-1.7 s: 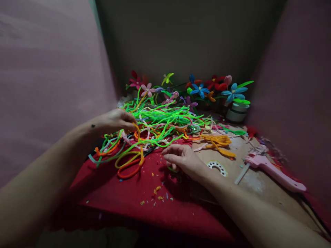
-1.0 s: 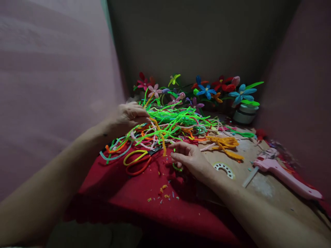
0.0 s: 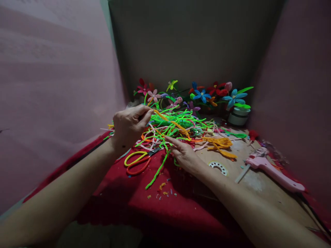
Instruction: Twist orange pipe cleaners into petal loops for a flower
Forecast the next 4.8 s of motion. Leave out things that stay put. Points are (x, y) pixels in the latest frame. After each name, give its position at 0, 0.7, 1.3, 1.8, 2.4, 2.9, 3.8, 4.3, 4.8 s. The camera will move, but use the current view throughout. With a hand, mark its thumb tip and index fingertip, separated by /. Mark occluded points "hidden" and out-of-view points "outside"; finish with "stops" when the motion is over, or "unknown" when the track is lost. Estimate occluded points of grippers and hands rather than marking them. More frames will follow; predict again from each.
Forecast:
orange pipe cleaner: (168, 121) (184, 138) (184, 135) (183, 136) (186, 136) (186, 135) (180, 135) stops
left hand: (152, 112)/(153, 114) (174, 144)/(176, 146) (174, 140)/(173, 144) (172, 140)/(174, 141) (175, 143)/(175, 145) (171, 142)/(172, 145) (176, 145)/(176, 148) (173, 143)/(175, 145) unknown
right hand: (169, 148)/(163, 138) (193, 123)/(191, 130) (180, 134)/(180, 131) (179, 136)/(179, 138) (180, 136)/(179, 140) (180, 136)/(180, 141) (178, 142)/(177, 147) (177, 140)/(179, 144) (179, 140)/(180, 143)

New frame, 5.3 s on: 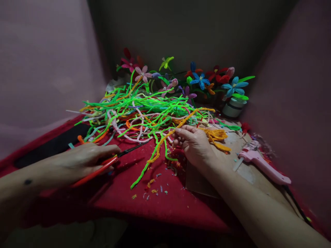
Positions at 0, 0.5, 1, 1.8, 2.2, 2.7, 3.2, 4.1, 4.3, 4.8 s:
orange pipe cleaner: (178, 127) (176, 128) (173, 132) (170, 137) (169, 140) (170, 139) (171, 138) (177, 130) stops
scissors with red and yellow handles: (133, 145) (140, 146) (141, 149) (139, 151) (138, 154) (138, 152) (138, 151) (119, 143) (114, 141) (114, 141)
right hand: (175, 129)/(178, 134) (173, 132)/(175, 137) (173, 137)/(176, 138) (171, 142)/(176, 144) (171, 145)/(174, 147) (171, 142)/(176, 143) (171, 139)/(176, 141) (168, 141)/(173, 133) (169, 139)/(171, 133) (172, 132)/(172, 131)

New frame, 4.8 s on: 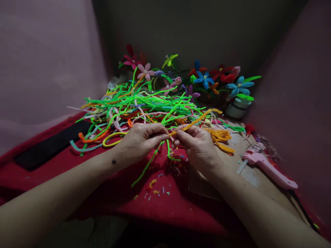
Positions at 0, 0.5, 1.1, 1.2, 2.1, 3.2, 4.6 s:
orange pipe cleaner: (183, 130) (183, 129) (189, 126) (197, 124) (192, 125) (176, 121) (150, 117)
left hand: (170, 137)/(170, 141) (168, 140)/(166, 146) (163, 144)/(159, 150) (161, 142)/(158, 148) (154, 116)/(159, 116) (128, 100)/(132, 99) (144, 110)/(148, 114)
right hand: (175, 131)/(176, 131) (176, 130)/(177, 132) (179, 128)/(179, 130) (180, 127)/(180, 128) (184, 123)/(184, 126) (193, 115)/(192, 120) (190, 120)/(181, 127)

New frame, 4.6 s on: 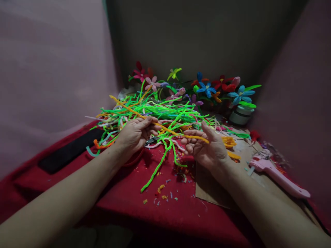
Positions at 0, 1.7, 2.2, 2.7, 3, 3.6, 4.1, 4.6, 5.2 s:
orange pipe cleaner: (158, 125) (169, 112) (168, 111) (172, 117) (159, 115) (154, 142) (156, 152) (159, 152) (169, 126)
scissors with red and yellow handles: (145, 144) hidden hidden hidden (167, 153) (162, 155) (151, 153) (152, 153) (145, 148)
right hand: (195, 127)/(187, 134) (184, 141)/(185, 135) (183, 142)/(186, 135) (181, 146)/(184, 139) (181, 148)/(182, 140) (180, 151)/(179, 141) (168, 156)/(169, 153) (165, 161)/(170, 171) (175, 150)/(172, 155)

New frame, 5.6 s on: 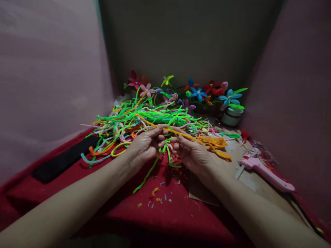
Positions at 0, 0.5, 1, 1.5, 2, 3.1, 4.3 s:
orange pipe cleaner: (181, 134) (175, 137) (177, 137) (188, 139) (193, 140) (195, 138) (193, 137)
scissors with red and yellow handles: (127, 147) (127, 147) (127, 147) (127, 147) (127, 147) hidden (150, 156)
left hand: (163, 129)/(166, 127) (172, 137)/(171, 136) (169, 132)/(167, 136) (168, 133)/(168, 135) (171, 137)/(168, 144) unknown
right hand: (179, 137)/(176, 132) (178, 136)/(177, 140) (179, 135)/(179, 140) (177, 138)/(176, 140) (175, 141)/(174, 143) (176, 140)/(176, 146) (176, 140)/(176, 145)

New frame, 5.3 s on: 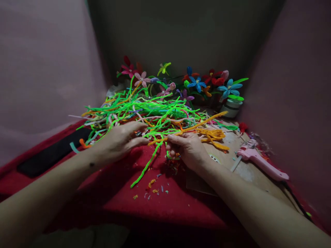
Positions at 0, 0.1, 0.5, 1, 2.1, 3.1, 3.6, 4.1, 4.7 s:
orange pipe cleaner: (187, 130) (189, 130) (184, 128) (183, 128) (172, 133) (174, 131) (172, 135) (170, 138) (170, 137)
left hand: (147, 138)/(147, 133) (160, 142)/(160, 139) (167, 141)/(164, 147) (172, 137)/(170, 140) (169, 141)/(168, 143) (170, 137)/(168, 138) (166, 138)/(163, 144) (172, 142)/(173, 134) (171, 139)/(169, 140)
right hand: (168, 136)/(168, 143) (168, 136)/(168, 143) (179, 125)/(178, 128) (174, 128)/(175, 133) (173, 129)/(176, 133) (170, 133)/(171, 134) (175, 128)/(174, 131) (176, 127)/(178, 129) (167, 139)/(164, 133)

